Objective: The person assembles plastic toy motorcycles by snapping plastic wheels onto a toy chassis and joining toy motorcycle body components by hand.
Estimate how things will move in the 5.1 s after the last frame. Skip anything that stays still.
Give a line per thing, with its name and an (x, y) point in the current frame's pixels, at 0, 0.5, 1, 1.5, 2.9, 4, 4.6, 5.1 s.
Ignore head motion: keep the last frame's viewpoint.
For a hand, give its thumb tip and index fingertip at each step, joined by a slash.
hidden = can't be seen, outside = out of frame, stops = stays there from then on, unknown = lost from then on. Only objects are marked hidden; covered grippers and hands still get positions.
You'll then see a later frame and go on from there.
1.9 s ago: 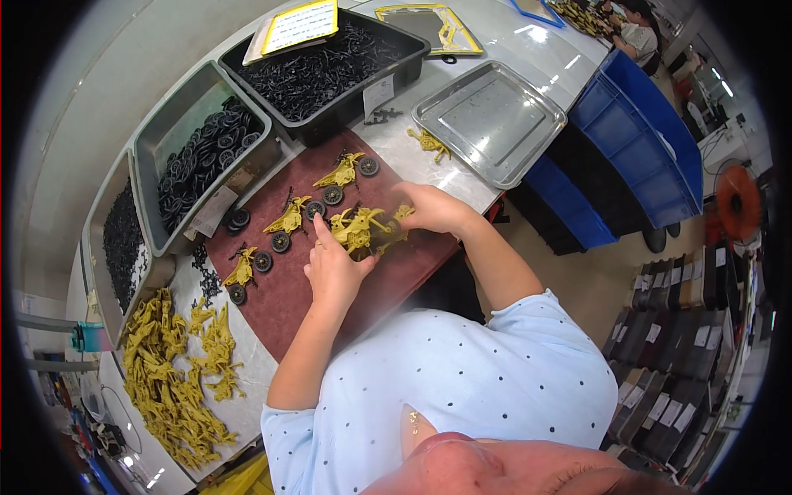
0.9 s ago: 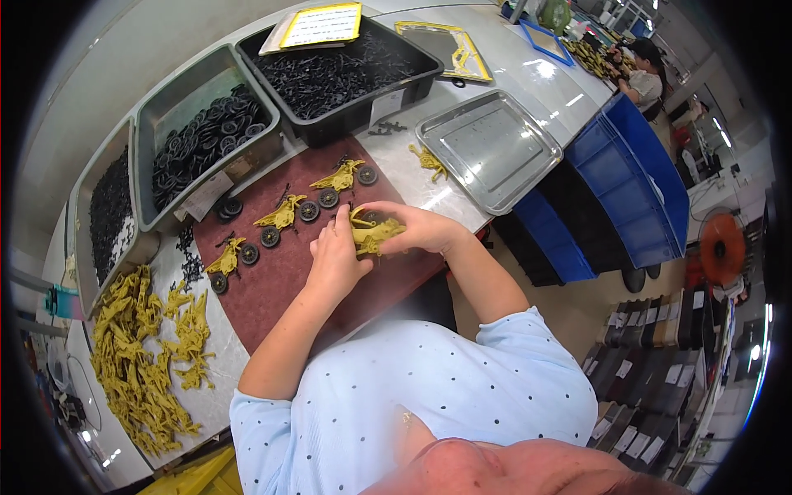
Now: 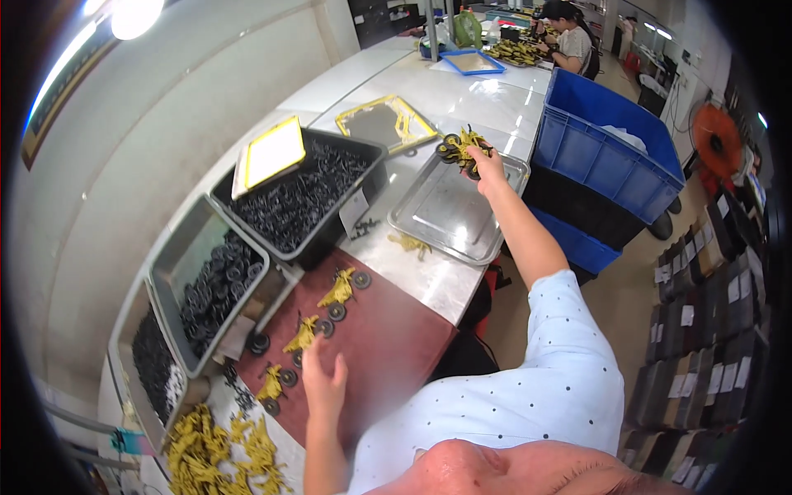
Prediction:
bunch of assembled yellow toy motorcycles: (463, 150) (460, 147) (455, 149) (455, 150) (449, 153) (449, 160) stops
left hand: (338, 358)/(318, 335) (325, 364)/(318, 348) (324, 366)/(319, 354) (322, 364)/(321, 357) (329, 365)/(326, 355) (262, 436)/(256, 426) (278, 428)/(262, 414) (247, 412)/(243, 405)
right hand: (466, 150)/(473, 143) (458, 149)/(483, 140) (454, 160)/(460, 146) (448, 152)/(448, 149) (455, 164)/(476, 134) (423, 231)/(418, 228) (375, 277)/(370, 271) (306, 393)/(283, 378)

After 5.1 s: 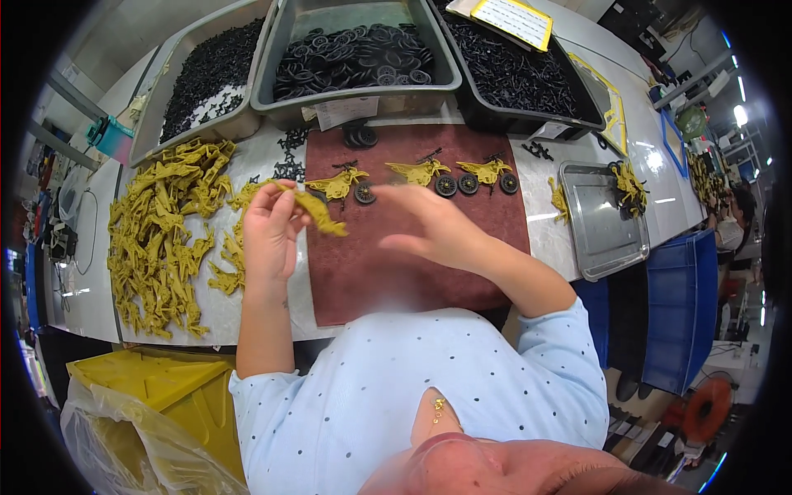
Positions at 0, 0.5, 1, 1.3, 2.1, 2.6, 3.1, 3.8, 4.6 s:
yellow plastic motorcycle body half: (307, 207) (337, 181) (344, 183) stops
left hand: (291, 194)/(292, 183) (330, 200)/(320, 166) (339, 200)/(335, 173) stops
right hand: (389, 232)/(382, 197) (346, 177)/(350, 174) (354, 183)/(358, 161) (350, 190)/(356, 164) (346, 194)/(360, 164) (361, 172)/(366, 164) (356, 190)/(364, 168) (344, 195)/(362, 161) (347, 189)/(361, 162)

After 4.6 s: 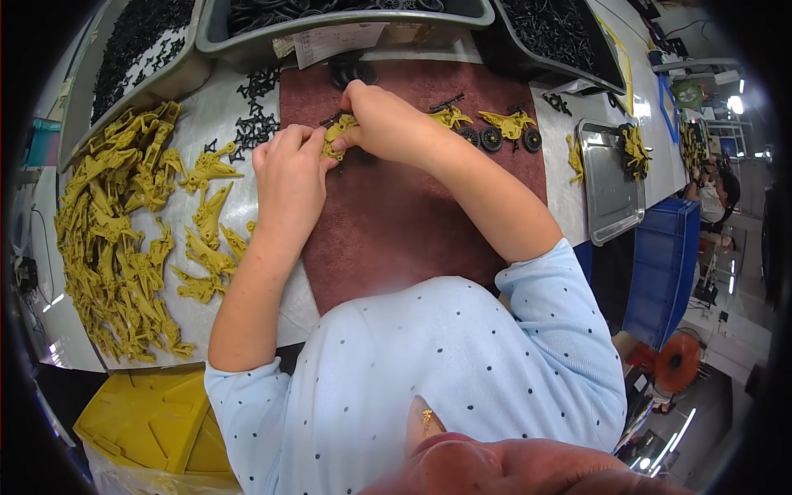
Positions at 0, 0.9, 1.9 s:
yellow toy motorcycle chassis with black wheels: (337, 139) (352, 200) (351, 195)
yellow plastic motorcycle body half: (335, 137) (351, 200) (348, 195)
left hand: (327, 159)/(323, 131) (348, 226)/(338, 192) (344, 219)/(334, 188)
right hand: (337, 142)/(352, 106) (366, 213)/(379, 173) (367, 251)/(380, 234)

